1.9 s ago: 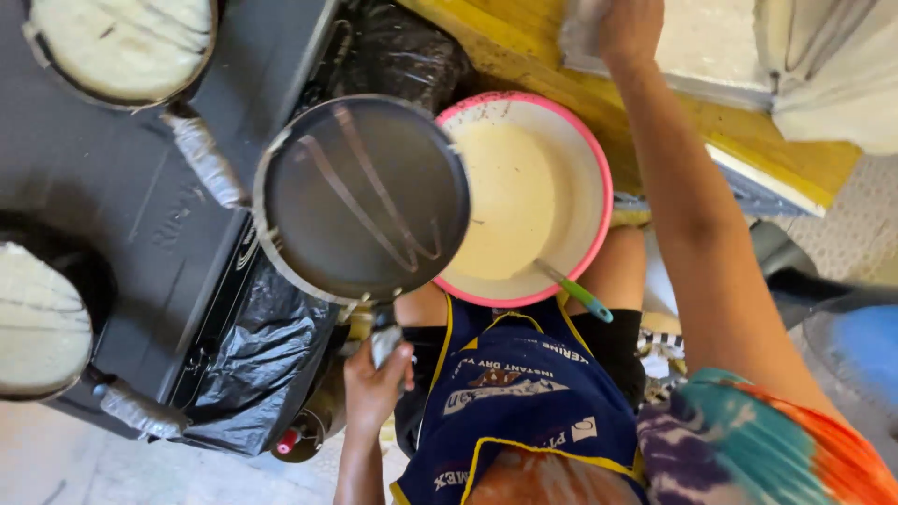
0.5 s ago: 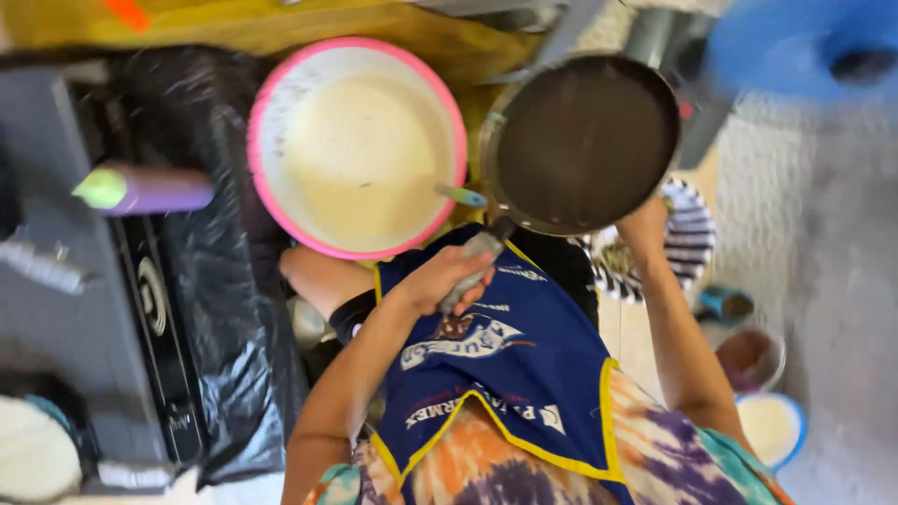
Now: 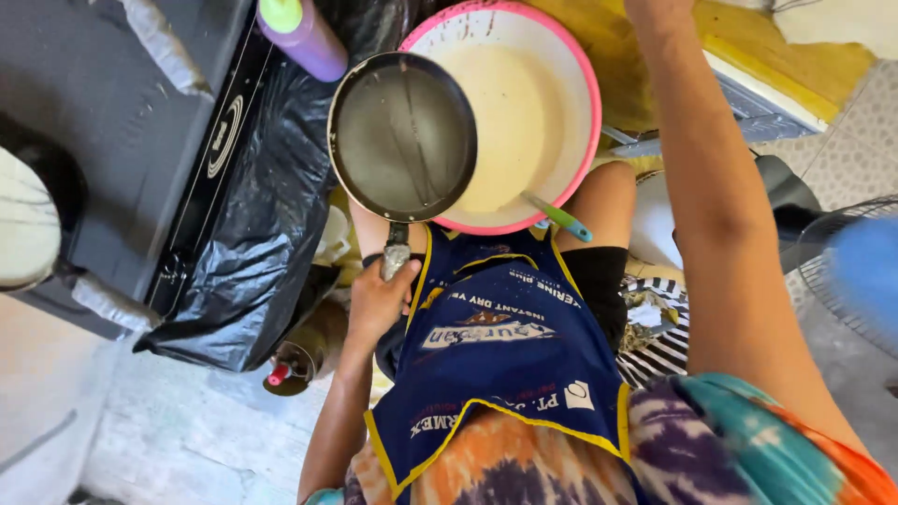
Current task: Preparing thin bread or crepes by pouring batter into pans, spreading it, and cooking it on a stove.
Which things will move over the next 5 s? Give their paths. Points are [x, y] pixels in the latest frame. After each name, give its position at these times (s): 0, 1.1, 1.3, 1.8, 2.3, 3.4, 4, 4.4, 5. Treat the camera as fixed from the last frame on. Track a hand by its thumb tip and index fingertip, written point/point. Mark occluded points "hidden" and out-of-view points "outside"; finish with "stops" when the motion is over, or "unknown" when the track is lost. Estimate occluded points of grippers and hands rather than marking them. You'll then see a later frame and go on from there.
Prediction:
black frying pan with wrapped handle: [403, 137] [444, 113] [448, 116] [432, 96] [499, 85] [516, 127] [489, 135] [494, 115] [402, 64]
black frying pan with wrapped handle: [166, 49] [166, 49] [166, 49] [166, 49] [166, 49] [166, 49] [166, 49] [166, 49] outside
ladle with green handle: [553, 213] [555, 165] [529, 148] [521, 97] [534, 135] [626, 114] [540, 202] [532, 209] [541, 211]
thin crepe with chocolate stripes: hidden hidden hidden hidden hidden [516, 131] hidden hidden [401, 64]
left hand: [418, 264]/[406, 287] [409, 201]/[394, 219] [412, 198]/[408, 225] [414, 206]/[435, 225] [458, 178]/[470, 208] [462, 237]/[454, 243] [418, 227]/[409, 228] [424, 216]/[417, 219] [389, 210]/[399, 228]

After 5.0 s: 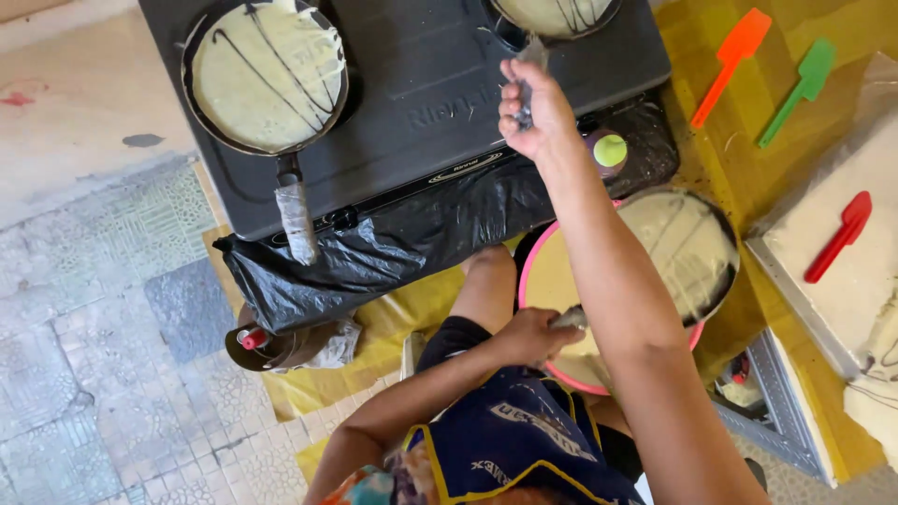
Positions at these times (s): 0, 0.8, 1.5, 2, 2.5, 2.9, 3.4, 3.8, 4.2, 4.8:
black frying pan with wrapped handle: [676, 255] outside [555, 17] stops
black frying pan with wrapped handle: [554, 8] [855, 323] outside outside [672, 146] [529, 165] [583, 166] [603, 173] [609, 177] [550, 141]
thin crepe with chocolate stripes: [554, 11] [894, 331] outside outside outside outside outside outside outside outside
thin crepe with chocolate stripes: [676, 255] outside [555, 17] [555, 17] [555, 17] [555, 17] [555, 17] [555, 17] [555, 17] hidden
left hand: [582, 332]/[564, 344] [532, 73]/[530, 94] [513, 331]/[492, 371] [566, 356]/[542, 378] [651, 378]/[638, 335] [524, 340]/[515, 337] [559, 345]/[553, 340] [573, 348]/[566, 343] [578, 351]/[571, 344] [545, 346]/[530, 342]
right hand: [516, 60]/[503, 70] [811, 477]/[774, 421] [880, 475]/outside outside [692, 333]/[630, 342] [858, 359]/[848, 357] [890, 368]/[885, 360] [887, 375]/[868, 384] outside outside

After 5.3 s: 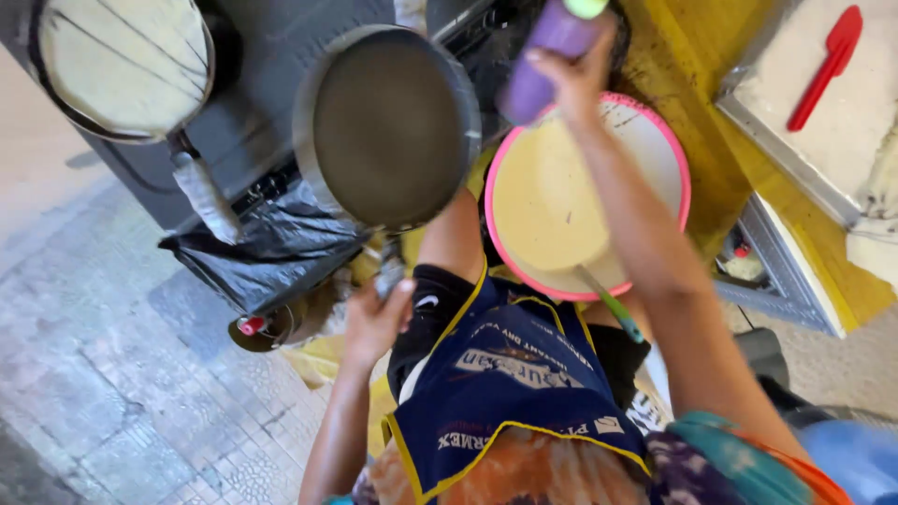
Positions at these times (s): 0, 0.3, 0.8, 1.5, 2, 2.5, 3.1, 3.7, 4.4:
black frying pan with wrapped handle: [389, 129] [572, 198] [616, 213] [375, 99] [588, 161] [614, 200] [601, 185] [597, 157] [667, 200]
ladle with green handle: [606, 299] [606, 299] [606, 299] [606, 299] [606, 299] [607, 285] [675, 286] [701, 228] [692, 247]
purple squeeze bottle with green cap: [553, 56] [637, 241] [694, 309] [524, 49] [502, 67] stops
left hand: [408, 282]/[403, 310] [516, 282]/[501, 299] [548, 293]/[531, 309] [417, 268]/[411, 306] [514, 294]/[498, 319] [545, 282]/[516, 294] [517, 238]/[486, 237] [538, 226]/[523, 252] [599, 249]/[585, 274]
right hand: [528, 60]/[576, 19] [609, 259]/[628, 200] [658, 303]/[694, 284] [517, 86]/[562, 39] [755, 314]/[750, 320] [620, 308]/[626, 295] [738, 344]/[732, 313] [745, 317]/[757, 281] [730, 337]/[747, 307]

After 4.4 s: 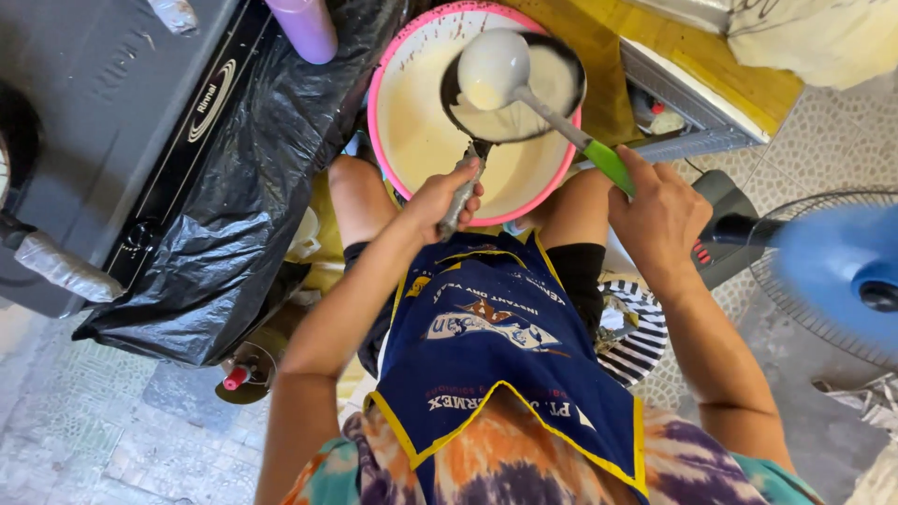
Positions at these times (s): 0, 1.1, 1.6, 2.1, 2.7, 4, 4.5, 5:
black frying pan with wrapped handle: [514, 87] [485, 106] [464, 133] [473, 113] [308, 27] [10, 208] stops
black frying pan with wrapped handle: [63, 267] [63, 267] [63, 267] [63, 267] outside [814, 8] outside [160, 175]
ladle with green handle: [553, 119] [605, 130] [521, 197] [541, 211] stops
left hand: [476, 163]/[480, 193] [445, 203]/[431, 215] [392, 208]/[397, 212] [428, 209]/[413, 211] [297, 207]/[313, 226] [289, 246]/[325, 256] [475, 207]/[460, 176] [318, 317]/[308, 311]
right hand: [625, 188]/[624, 152] [654, 199]/[662, 173] [552, 213]/[552, 201] [498, 207]/[503, 186] outside [772, 130]/[822, 89] [672, 103]/[660, 113] [341, 109]/[381, 57]

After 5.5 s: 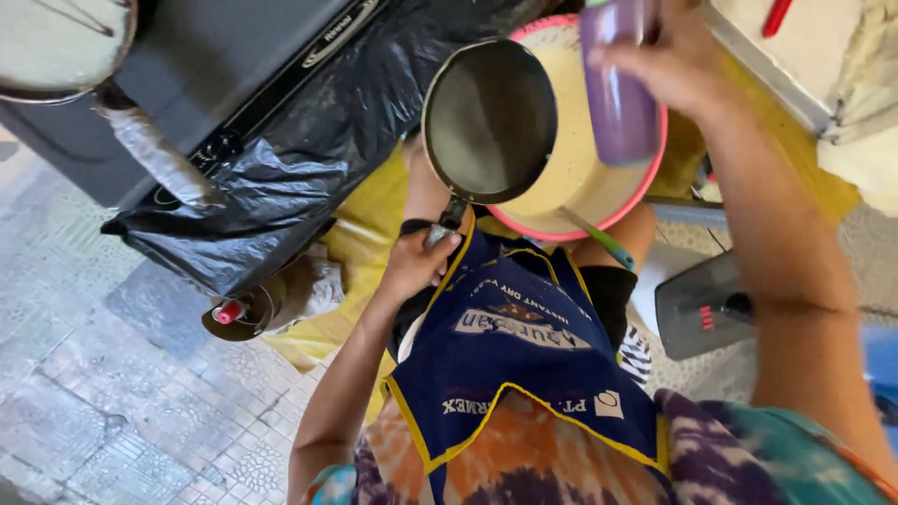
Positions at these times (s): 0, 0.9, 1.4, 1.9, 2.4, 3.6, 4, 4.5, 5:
black frying pan with wrapped handle: [490, 122] [593, 116] [293, 56] [539, 112] [508, 86] [559, 122] [569, 105] [573, 74] [578, 49]
ladle with green handle: [595, 234] [595, 234] [595, 234] [595, 234] [595, 234] [640, 189] [665, 195] [691, 130] [710, 119]
purple squeeze bottle with green cap: [620, 81] [707, 171] [542, 2] [623, 128] [640, 122] outside stops
left hand: [457, 235]/[443, 255] [523, 225]/[506, 244] [367, 232]/[364, 254] [491, 230]/[472, 252] [468, 218]/[455, 241] [487, 202]/[449, 206] [489, 172]/[459, 172] [513, 144]/[496, 175] [533, 178]/[533, 196]
right hand: [600, 57]/[634, 23] [661, 151]/[699, 129] outside [574, 152]/[617, 118] [612, 95]/[651, 76] [669, 219]/[672, 213] [716, 246]/[721, 222] [731, 211]/[743, 173] [759, 214]/[769, 180]

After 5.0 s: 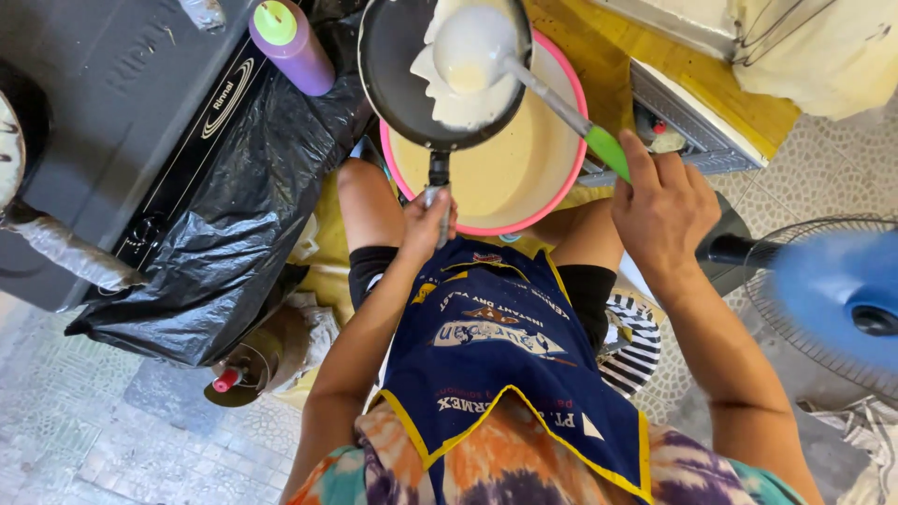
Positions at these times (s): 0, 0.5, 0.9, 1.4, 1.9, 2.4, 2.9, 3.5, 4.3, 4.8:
black frying pan with wrapped handle: [201, 11] [201, 11] [201, 11] [201, 11] [201, 11] [201, 11] outside outside [845, 45] [893, 35]
black frying pan with wrapped handle: [443, 63] [519, 129] [549, 126] [496, 100] [480, 136] [489, 111] [465, 70] outside outside outside
ladle with green handle: [547, 97] [578, 128] [621, 124] [609, 128] [533, 206] hidden hidden [547, 215] stops
thin crepe with chocolate stripes: hidden hidden hidden hidden hidden hidden outside outside outside [832, 43]
left hand: [445, 188]/[453, 205] [486, 183]/[475, 211] [492, 225]/[481, 242] [458, 203]/[438, 213] [414, 209]/[414, 213] [431, 207]/[424, 209] [435, 181]/[416, 211] outside [362, 200]/[365, 215] [456, 192]/[450, 184]
right hand: [635, 168]/[626, 135] [629, 198]/[638, 163] [654, 202]/[671, 170] [637, 195]/[652, 172] [562, 223]/[560, 217] [451, 196]/[442, 168] outside outside [752, 156]/[814, 125] [794, 110]/[846, 91]

